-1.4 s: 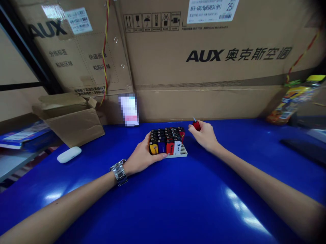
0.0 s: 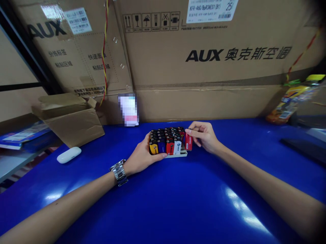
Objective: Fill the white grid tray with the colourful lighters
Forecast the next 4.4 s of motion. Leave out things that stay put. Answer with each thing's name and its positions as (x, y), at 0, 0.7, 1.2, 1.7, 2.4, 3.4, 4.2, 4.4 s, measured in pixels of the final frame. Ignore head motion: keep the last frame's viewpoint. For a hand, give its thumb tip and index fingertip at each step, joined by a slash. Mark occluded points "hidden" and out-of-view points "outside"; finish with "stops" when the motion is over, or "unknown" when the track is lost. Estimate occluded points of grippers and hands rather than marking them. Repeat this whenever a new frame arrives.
white grid tray: (171, 153) (171, 153) (171, 154) (180, 172) (168, 150) stops
red lighter: (189, 140) (184, 139) (184, 140) (197, 157) (179, 134) stops
red lighter: hidden hidden hidden (178, 131) (189, 127) (195, 130) stops
bunch of colourful lighters: (166, 141) (166, 141) (166, 141) (175, 154) (163, 138) stops
left hand: (167, 155)/(160, 132) (167, 155)/(160, 133) (167, 156)/(159, 132) (171, 172)/(170, 144) (165, 152)/(155, 133) stops
right hand: (186, 130)/(191, 133) (183, 135)/(188, 132) (184, 137)/(177, 136) (183, 136)/(181, 139) (186, 130)/(187, 128) (195, 122)/(195, 133) (194, 123)/(194, 133) (192, 120)/(193, 134)

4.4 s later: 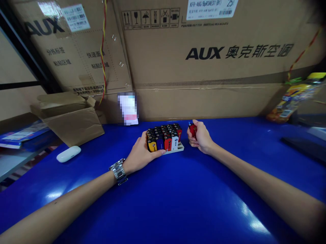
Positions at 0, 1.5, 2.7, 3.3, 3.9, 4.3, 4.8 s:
white grid tray: (168, 150) (168, 150) (162, 146) (163, 146) stops
red lighter: (193, 129) (181, 137) (175, 133) (176, 134) stops
left hand: (164, 151)/(156, 132) (165, 152)/(156, 133) (160, 146)/(149, 129) (159, 145)/(150, 129) stops
right hand: (192, 119)/(192, 133) (184, 129)/(179, 129) (192, 134)/(191, 133) (182, 126)/(192, 136) (184, 128)/(195, 136) (184, 130)/(194, 137) (183, 127)/(195, 135)

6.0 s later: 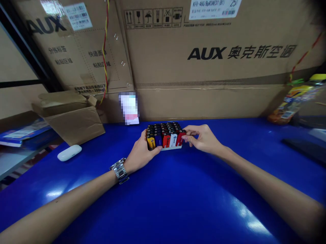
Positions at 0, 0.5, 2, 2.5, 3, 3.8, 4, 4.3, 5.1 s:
white grid tray: (166, 148) (169, 147) (169, 147) (169, 147) (169, 147) (173, 145) (183, 134) (187, 136) (183, 135)
red lighter: (180, 138) (183, 140) (183, 140) (183, 140) (183, 140) (188, 135) (187, 117) hidden hidden
bunch of colourful lighters: (164, 136) (164, 136) hidden (170, 140) (171, 137) (173, 138) (174, 130) (176, 135) (173, 135)
left hand: (161, 146)/(153, 128) (145, 123)/(150, 123) unknown
right hand: (181, 136)/(181, 137) (187, 119)/(180, 123) unknown

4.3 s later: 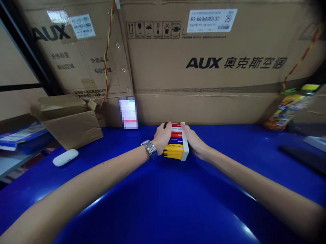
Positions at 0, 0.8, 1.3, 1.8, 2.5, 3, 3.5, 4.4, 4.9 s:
white grid tray: (185, 144) (181, 143) (179, 143) (178, 140) (180, 138) (184, 136) (190, 135) (194, 130) (172, 135)
bunch of colourful lighters: (174, 141) (172, 142) (169, 142) (169, 142) (171, 144) (175, 144) (178, 143) (183, 145) (182, 152)
left hand: (173, 122)/(174, 126) (171, 123)/(177, 131) (167, 122)/(174, 128) (168, 124)/(174, 128) (167, 130)/(170, 133) (168, 132)/(172, 134) (171, 134)/(176, 133) (173, 140)/(171, 135) (172, 134)/(167, 138)
right hand: (181, 123)/(171, 130) (179, 160)/(180, 122) (175, 152)/(173, 124) (175, 151)/(172, 119) (178, 150)/(171, 120) (182, 149)/(174, 120) (189, 146)/(179, 119) (193, 138)/(186, 115) (170, 157)/(177, 121)

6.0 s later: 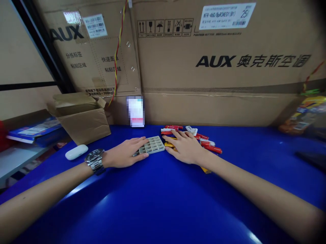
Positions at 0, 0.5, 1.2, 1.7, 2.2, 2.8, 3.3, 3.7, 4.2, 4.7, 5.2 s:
white grid tray: (150, 145) (173, 144) (171, 145) (172, 145) (172, 145) (170, 145) (170, 146) (170, 146) (170, 145) (178, 145) (171, 145)
bunch of colourful lighters: (194, 141) (203, 143) (213, 146) stops
yellow lighter: hidden hidden hidden (212, 132) (207, 136) (188, 141) (187, 141) (184, 143) (183, 144) (171, 142) (159, 125)
left hand: (149, 154)/(150, 140) (172, 152)/(174, 139) (166, 152)/(164, 136) (166, 152)/(163, 138) (167, 152)/(164, 138) (167, 153)/(164, 139) (167, 153)/(165, 139) (167, 153)/(164, 140) (167, 152)/(164, 138) (176, 146)/(169, 149) (159, 122)/(158, 121)
right hand: (166, 147)/(164, 136) (188, 148)/(184, 134) (189, 142)/(188, 141) (209, 124)/(207, 126) (193, 134)/(204, 143) (174, 138)/(180, 144) (174, 138)/(181, 149) (172, 142)/(178, 145) (172, 142)/(180, 147) (166, 155)/(166, 131) (176, 147)/(172, 129)

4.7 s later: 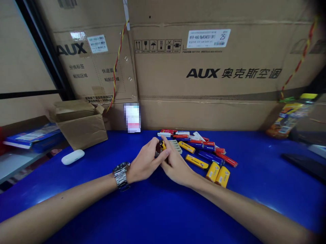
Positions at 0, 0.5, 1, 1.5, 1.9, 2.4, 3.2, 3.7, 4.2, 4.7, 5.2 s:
yellow lighter: (163, 145) (153, 130) (154, 137) stops
yellow lighter: (187, 147) (187, 147) (183, 144) (184, 145) (182, 133) (181, 141) (184, 145) (184, 146) (184, 146) (174, 155) (158, 136)
left hand: (167, 148)/(161, 151) (153, 127)/(153, 126) (155, 135)/(154, 135) (154, 142)/(152, 144) (153, 142)/(152, 144) (153, 143)/(152, 144) (153, 143)/(152, 143) (153, 143)/(153, 143) (153, 143)/(153, 138) (168, 159)/(167, 153) (154, 136)/(154, 133)
right hand: (159, 157)/(159, 135) (168, 150)/(164, 133) (184, 140)/(183, 141) (186, 146)/(187, 143) (182, 134)/(184, 134) (176, 140)/(178, 138) (183, 135)/(183, 147) (182, 136)/(184, 150) (183, 137)/(183, 150) (174, 137)/(172, 161) (175, 138)/(175, 145)

